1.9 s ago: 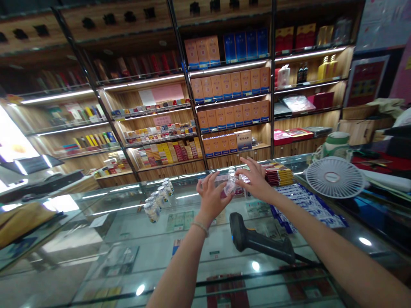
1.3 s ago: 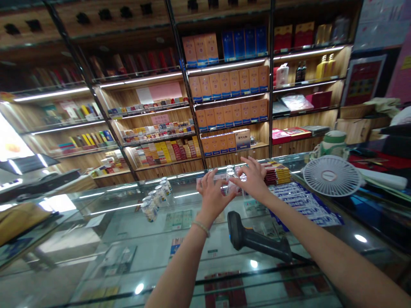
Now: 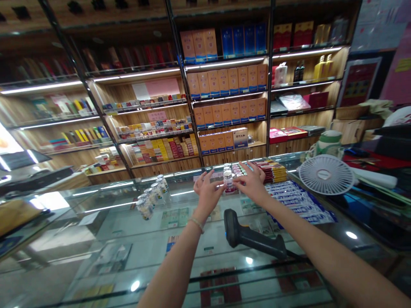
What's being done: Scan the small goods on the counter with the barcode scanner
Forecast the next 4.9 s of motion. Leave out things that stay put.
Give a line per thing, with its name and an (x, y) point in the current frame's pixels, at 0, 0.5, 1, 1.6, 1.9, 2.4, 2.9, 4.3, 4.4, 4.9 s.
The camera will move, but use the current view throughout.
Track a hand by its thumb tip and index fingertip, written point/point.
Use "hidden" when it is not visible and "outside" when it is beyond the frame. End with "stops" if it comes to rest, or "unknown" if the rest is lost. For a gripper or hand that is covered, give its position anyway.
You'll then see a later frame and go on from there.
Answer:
small white-capped bottle with pink label: (229, 183) (232, 189) (233, 189) (234, 188) (235, 187) (234, 191) stops
left hand: (225, 185)/(223, 183) (228, 192)/(228, 192) (226, 197)/(224, 181) (230, 196)/(229, 181) (230, 196)/(229, 180) (229, 197)/(224, 175) (215, 188)/(211, 169) (130, 219)/(121, 205) (130, 219)/(124, 207) (131, 225)/(138, 218)
right hand: (234, 182)/(234, 184) (237, 189)/(239, 191) (239, 189)/(236, 178) (240, 189)/(237, 179) (241, 188)/(237, 178) (238, 189)/(235, 171) (228, 183)/(225, 169) (147, 220)/(147, 202) (147, 221)/(148, 204) (148, 224)/(150, 211)

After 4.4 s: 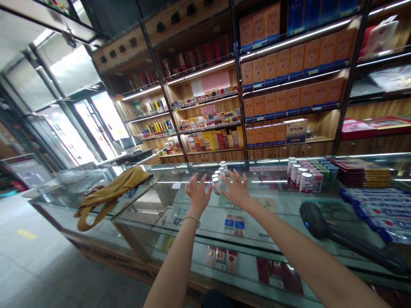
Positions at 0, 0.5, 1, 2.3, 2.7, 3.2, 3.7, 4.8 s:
small white-capped bottle with yellow-green label: (216, 187) (217, 186) (220, 188) (284, 169) (294, 167) (293, 171) (292, 174) (291, 174)
left hand: (211, 186)/(206, 176) (210, 191)/(213, 186) (215, 193)/(216, 193) (279, 169)/(278, 169) (289, 171)/(289, 169) (296, 177)/(291, 166) (291, 182)/(291, 170) (289, 180)/(286, 169)
right hand: (222, 190)/(222, 177) (220, 193)/(220, 184) (224, 193)/(223, 190) (288, 170)/(286, 167) (298, 170)/(296, 169) (296, 171)/(298, 172) (310, 174)/(303, 163) (310, 174)/(305, 168)

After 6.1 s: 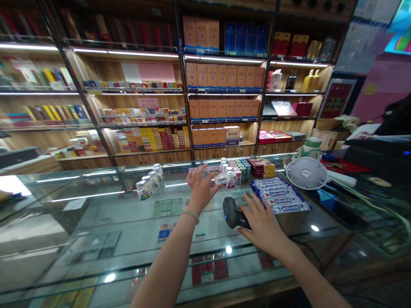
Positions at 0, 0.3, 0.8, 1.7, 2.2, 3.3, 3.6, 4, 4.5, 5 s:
small white-capped bottle with yellow-green label: (221, 179) (220, 179) (220, 178) (219, 177) (218, 177) (217, 176) (216, 174) (218, 177) (216, 176) (214, 171)
black handheld barcode scanner: (243, 219) (242, 218) (256, 211) (243, 209) (238, 211) (242, 217) stops
left hand: (219, 184)/(217, 175) (219, 184)/(216, 175) (218, 184)/(216, 175) (217, 183)/(214, 174) (217, 183)/(214, 174) (214, 181)/(211, 172) (214, 181)/(210, 172) (218, 182)/(214, 174) (218, 181)/(211, 176) (213, 177)/(212, 174)
right hand: (239, 225)/(239, 210) (242, 224)/(239, 213) (257, 221)/(254, 204) (242, 213)/(240, 197) (234, 216)/(235, 200) (228, 174)/(225, 167) (226, 173)/(224, 167) (219, 168)/(226, 169) (212, 166)/(223, 171) (219, 171)/(220, 171)

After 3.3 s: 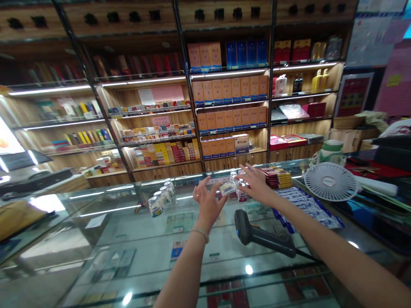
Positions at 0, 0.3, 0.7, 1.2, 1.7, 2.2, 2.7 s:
left hand: (225, 194)/(221, 185) (225, 194)/(220, 185) (229, 196)/(224, 186) (229, 194)/(222, 189) (223, 190)/(223, 186) (228, 199)/(228, 196) (230, 203)/(227, 195)
right hand: (239, 186)/(235, 179) (237, 185)/(235, 179) (229, 180)/(236, 181) (222, 179)/(233, 183) (229, 184)/(230, 183) (235, 193)/(236, 191) (236, 197)/(236, 190)

